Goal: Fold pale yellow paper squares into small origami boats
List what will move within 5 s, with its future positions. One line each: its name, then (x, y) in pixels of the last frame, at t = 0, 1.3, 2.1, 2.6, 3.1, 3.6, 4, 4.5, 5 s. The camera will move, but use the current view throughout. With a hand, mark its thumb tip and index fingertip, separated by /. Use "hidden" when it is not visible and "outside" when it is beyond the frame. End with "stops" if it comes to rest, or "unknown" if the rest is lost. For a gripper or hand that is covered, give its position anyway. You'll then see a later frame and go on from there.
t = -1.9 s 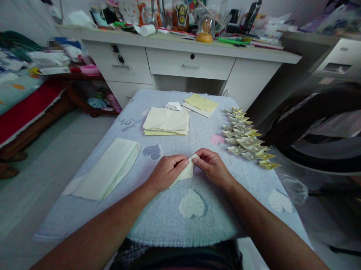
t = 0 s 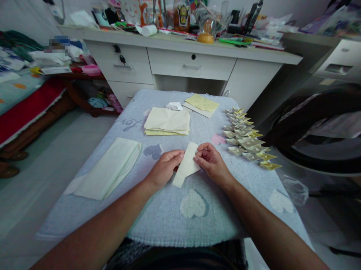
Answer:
small folded pale yellow paper: (187, 164) (192, 164) (192, 157) (192, 157) (196, 157) (199, 159) (198, 159) (197, 163) (194, 166)
left hand: (187, 154)/(192, 158) (191, 164)/(195, 151) (193, 165)/(192, 150) (192, 164)/(186, 153) (191, 166)/(188, 158) (193, 167)/(188, 155) (194, 167)/(190, 152) (188, 154)/(191, 151) (189, 153)/(192, 157)
right hand: (194, 157)/(198, 151) (190, 161)/(196, 159) (193, 161)/(197, 159) (192, 160)/(196, 158) (195, 161)/(198, 157) (193, 160)/(195, 160) (194, 160)/(196, 160) (194, 162)/(195, 164) (192, 165)/(187, 162)

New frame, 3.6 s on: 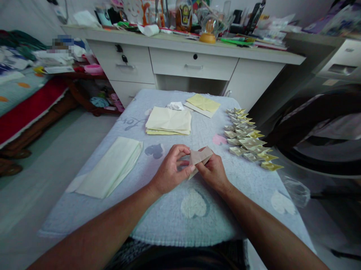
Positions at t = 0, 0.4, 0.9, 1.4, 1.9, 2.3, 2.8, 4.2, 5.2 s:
small folded pale yellow paper: (200, 159) (199, 159) (198, 163) (195, 166) (195, 169) (198, 170) (198, 170) (198, 171) (193, 167)
left hand: (194, 167)/(189, 155) (196, 167)/(191, 151) (189, 154)/(192, 151) (190, 153)/(193, 157) (190, 154)/(193, 158) (192, 157)/(194, 161) (190, 157)/(194, 159) (191, 159)/(194, 159) (190, 155)/(190, 160)
right hand: (194, 159)/(196, 160) (195, 160)/(197, 160) (195, 162)/(196, 164) (193, 165)/(188, 162) (193, 165)/(190, 163) (192, 165)/(193, 163) (192, 164)/(194, 163) (196, 163)/(195, 164) (201, 157)/(192, 161)

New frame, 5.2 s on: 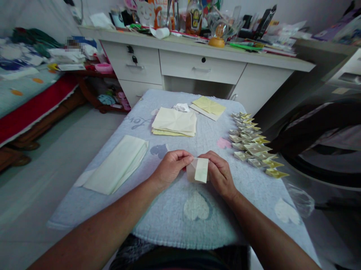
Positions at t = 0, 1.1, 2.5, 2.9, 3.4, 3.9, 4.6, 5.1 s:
small folded pale yellow paper: (198, 170) (196, 161) (197, 163) (192, 159) (192, 158) (192, 158) (190, 160) (190, 156)
left hand: (196, 158)/(195, 162) (194, 159)/(191, 151) (196, 166)/(194, 153) (193, 162)/(189, 148) (196, 166)/(191, 148) (195, 169)/(193, 149) (194, 171)/(194, 150) (192, 164)/(189, 145)
right hand: (207, 160)/(197, 163) (203, 158)/(203, 153) (203, 157)/(203, 148) (197, 170)/(193, 164) (199, 168)/(196, 168) (199, 168)/(195, 169) (197, 169)/(191, 170) (199, 172)/(193, 164)

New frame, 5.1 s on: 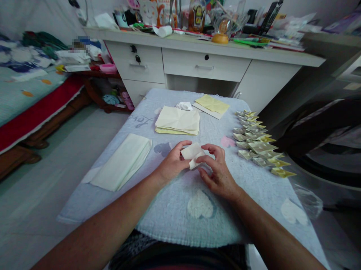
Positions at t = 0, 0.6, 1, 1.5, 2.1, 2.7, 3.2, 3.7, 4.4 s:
small folded pale yellow paper: (193, 154) (195, 162) (197, 166) (198, 167) (201, 170) (202, 172) (201, 172) (200, 170) (200, 167)
left hand: (196, 162)/(192, 144) (190, 163)/(198, 152) (196, 160)/(198, 158) (202, 170)/(202, 158) (196, 164)/(197, 165) (199, 165)/(199, 167) (198, 165)/(200, 167) (200, 162)/(200, 163) (201, 165)/(195, 169)
right hand: (203, 171)/(197, 162) (203, 164)/(197, 161) (202, 163)/(198, 163) (201, 161)/(202, 163) (199, 161)/(202, 164) (199, 163)/(202, 166) (201, 162)/(202, 167) (204, 159)/(203, 167) (202, 161)/(202, 164)

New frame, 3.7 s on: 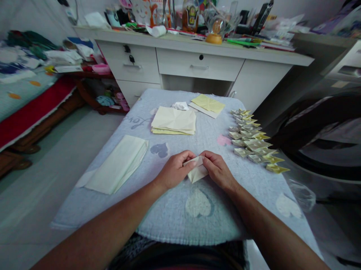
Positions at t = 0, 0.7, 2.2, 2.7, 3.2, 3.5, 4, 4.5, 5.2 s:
small folded pale yellow paper: (197, 170) (197, 166) (199, 158) (201, 161) (198, 160) (195, 164) stops
left hand: (197, 161)/(197, 163) (198, 164)/(192, 169) (202, 169)/(201, 166) (201, 170)/(201, 164) (192, 160)/(191, 159) (186, 167)/(193, 165) (192, 165)/(194, 164) (192, 169)/(196, 157) (192, 170)/(195, 154)
right hand: (201, 158)/(200, 166) (198, 161)/(199, 163) (198, 163)/(199, 162) (205, 156)/(208, 160) (203, 162)/(204, 161) (207, 166)/(199, 164) (200, 162)/(197, 160) (195, 158)/(202, 152) (202, 164)/(204, 154)

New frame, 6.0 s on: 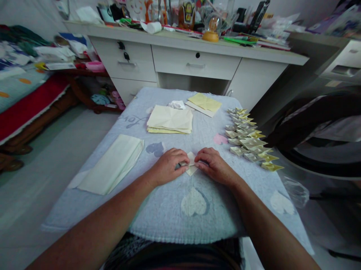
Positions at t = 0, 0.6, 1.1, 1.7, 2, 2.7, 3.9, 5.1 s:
left hand: (188, 167)/(190, 165) (185, 164)/(186, 164) (185, 165)/(186, 164) (187, 162)/(186, 164) (187, 161)/(183, 164) (185, 159)/(181, 162) (185, 158)/(181, 162) (185, 160)/(192, 156)

